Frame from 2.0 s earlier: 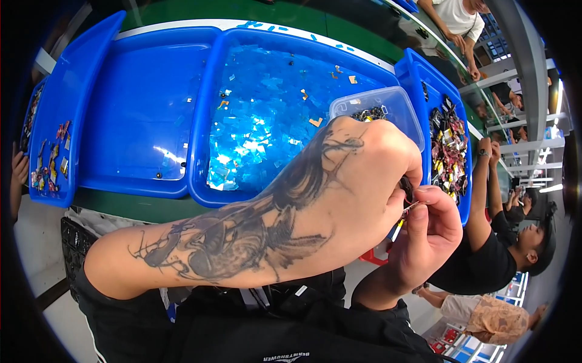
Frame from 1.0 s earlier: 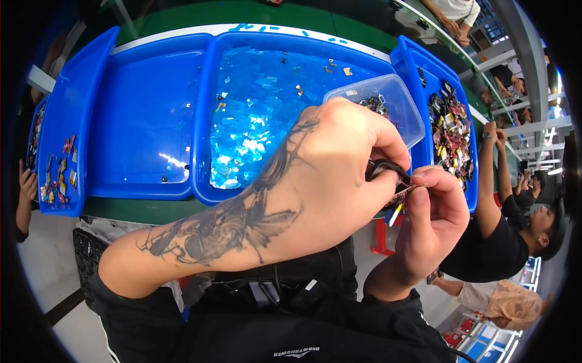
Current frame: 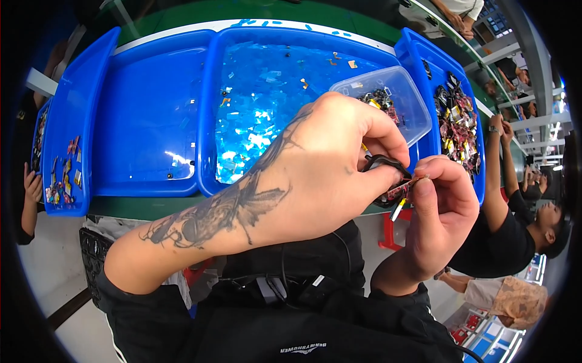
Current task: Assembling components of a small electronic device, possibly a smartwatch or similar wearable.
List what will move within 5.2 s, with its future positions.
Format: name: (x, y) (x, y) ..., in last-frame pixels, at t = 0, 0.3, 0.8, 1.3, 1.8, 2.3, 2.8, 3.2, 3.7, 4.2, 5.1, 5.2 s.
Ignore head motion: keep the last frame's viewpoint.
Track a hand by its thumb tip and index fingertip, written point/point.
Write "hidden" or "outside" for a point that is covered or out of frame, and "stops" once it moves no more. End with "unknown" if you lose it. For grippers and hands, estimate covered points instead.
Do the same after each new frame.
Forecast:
black smartwatch case with red circuit board and battery: (388, 176) (387, 179) (389, 178) (369, 179) (497, 208) (379, 165) (372, 164) (375, 169) (374, 168) (388, 151) (390, 144) (387, 144)
left hand: (386, 170)/(390, 156) (386, 176)/(389, 163) (389, 175)/(389, 164) (374, 176)/(377, 165) (341, 145)/(338, 133) (375, 164)/(379, 146) (376, 166)/(381, 149) (380, 173)/(381, 158) (383, 172)/(384, 159) (377, 159)/(383, 111) stops
right hand: (417, 178)/(423, 168) (413, 177)/(419, 170) (415, 180)/(419, 172) (399, 183)/(404, 174) (371, 171)/(377, 158) (385, 177)/(392, 168) (389, 178)/(396, 165) (390, 184)/(398, 173) (393, 180)/(401, 169) (401, 167)/(407, 158) (384, 156)/(396, 135) (383, 157)/(395, 135)

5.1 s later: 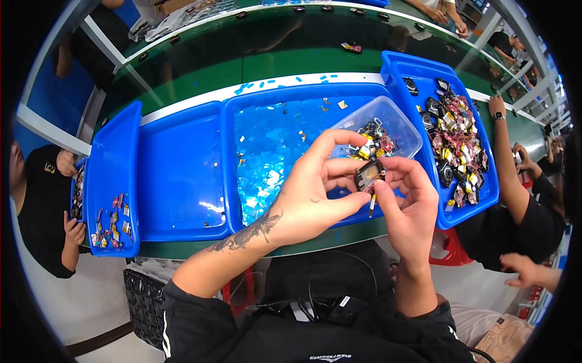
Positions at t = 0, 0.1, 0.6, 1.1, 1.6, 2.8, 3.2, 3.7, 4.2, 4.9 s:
black smartwatch case with red circuit board and battery: (369, 175) (366, 175) (308, 108) (268, 57) (363, 45) stops
black smartwatch case with red circuit board and battery: (447, 175) (447, 175) (447, 175) (447, 175) (447, 175) (447, 175) (447, 175) (449, 169) (456, 178) (466, 179)
left hand: (365, 192)/(365, 145) (363, 192)/(362, 144) (310, 128)/(299, 92) (262, 67)/(260, 56) (256, 65)/(257, 66) (246, 110)/(245, 107) (246, 110)/(246, 107) (248, 111)/(247, 108) (248, 110)/(247, 107) (257, 113)/(261, 103)
right hand: (375, 184)/(383, 163) (373, 184)/(381, 162) (454, 360)/(487, 322) unknown

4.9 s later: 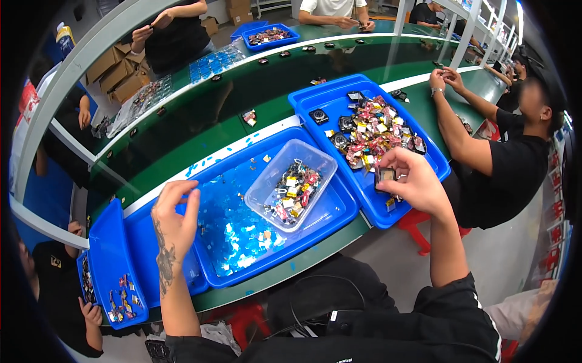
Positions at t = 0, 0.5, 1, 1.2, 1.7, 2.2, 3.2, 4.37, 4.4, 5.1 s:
black smartwatch case with red circuit board and battery: (387, 178) (313, 224) (290, 211) (285, 206) (279, 215) (285, 219) (288, 233) (255, 285) (267, 289) (302, 286)
left hand: (197, 193)/(197, 185) (295, 219)/(306, 201) (289, 226)/(286, 196) (282, 221)/(275, 193) (282, 233)/(285, 219) (284, 237)/(289, 226) (295, 246)/(290, 239) (273, 295)/(263, 289) (278, 296)/(266, 289) (304, 303)/(283, 285)
right hand: (380, 188)/(384, 169) (315, 235)/(313, 202) (298, 215)/(299, 202) (299, 215)/(301, 207) (300, 237)/(296, 219) (306, 232)/(301, 224) (304, 241)/(306, 224) (279, 291)/(271, 289) (285, 291)/(279, 288) (329, 284)/(328, 282)

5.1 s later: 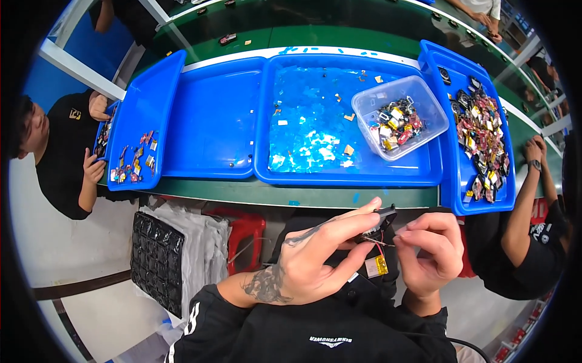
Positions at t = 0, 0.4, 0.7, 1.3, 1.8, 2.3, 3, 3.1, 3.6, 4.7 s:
black smartwatch case with red circuit board and battery: (379, 223) (387, 220) (383, 223) (382, 231) (379, 232) (378, 232) (377, 235) (378, 235) (373, 227) (367, 209)
left hand: (365, 244)/(369, 210) (370, 243)/(376, 209) (369, 244)/(374, 210) (370, 248)/(375, 213) (366, 250)/(369, 213) (366, 249)/(363, 209) (362, 253)/(355, 214) (364, 253)/(356, 214) (361, 245)/(348, 213) (357, 220)/(338, 199)
right hand: (393, 236)/(404, 233) (396, 232)/(405, 222) (397, 235)/(395, 225) (396, 238)/(388, 230) (395, 246)/(388, 240) (393, 246)/(388, 241) (391, 255)/(420, 224) (383, 269)/(410, 226) (372, 247)/(392, 230) (362, 232)/(384, 192)

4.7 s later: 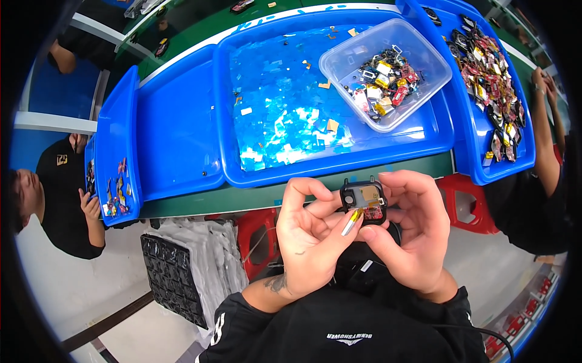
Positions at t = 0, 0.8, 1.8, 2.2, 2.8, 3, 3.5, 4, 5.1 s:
black smartwatch case with red circuit board and battery: (364, 201) (363, 199) (372, 206) (367, 216) (368, 210) (372, 206) (353, 194) stops
left hand: (353, 217)/(325, 194) (356, 223)/(328, 198) (360, 232)/(365, 222) (361, 236)/(368, 227) (368, 225)/(371, 215) (368, 225)/(370, 213) (358, 220)/(366, 202) (346, 224)/(361, 205) (351, 213)/(358, 198)
right hand: (362, 229)/(383, 177) (369, 220)/(381, 176) (393, 215)/(394, 201) (379, 229)/(389, 216) (386, 222)/(395, 200) (388, 221)/(397, 198) (374, 219)/(383, 205) (371, 217)/(378, 210) (365, 211)/(378, 205)

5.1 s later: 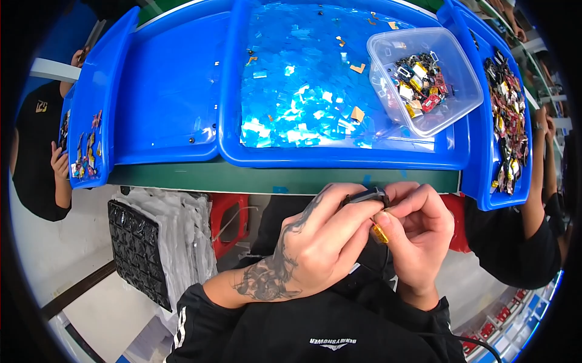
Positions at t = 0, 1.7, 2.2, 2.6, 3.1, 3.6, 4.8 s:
black smartwatch case with red circuit board and battery: (367, 199) (380, 164) (353, 72) (400, 37) (422, 89) (423, 94) outside
left hand: (361, 214)/(375, 200) (379, 186)/(348, 137) (361, 87)/(329, 48) (401, 60)/(370, 9) (420, 113)/(398, 57) (426, 119)/(404, 59) outside
right hand: (378, 216)/(392, 211) (407, 161)/(416, 142) (435, 184)/(440, 175) (444, 112)/(452, 86) (446, 92)/(457, 50) (440, 118)/(466, 87) (419, 240)/(442, 199)

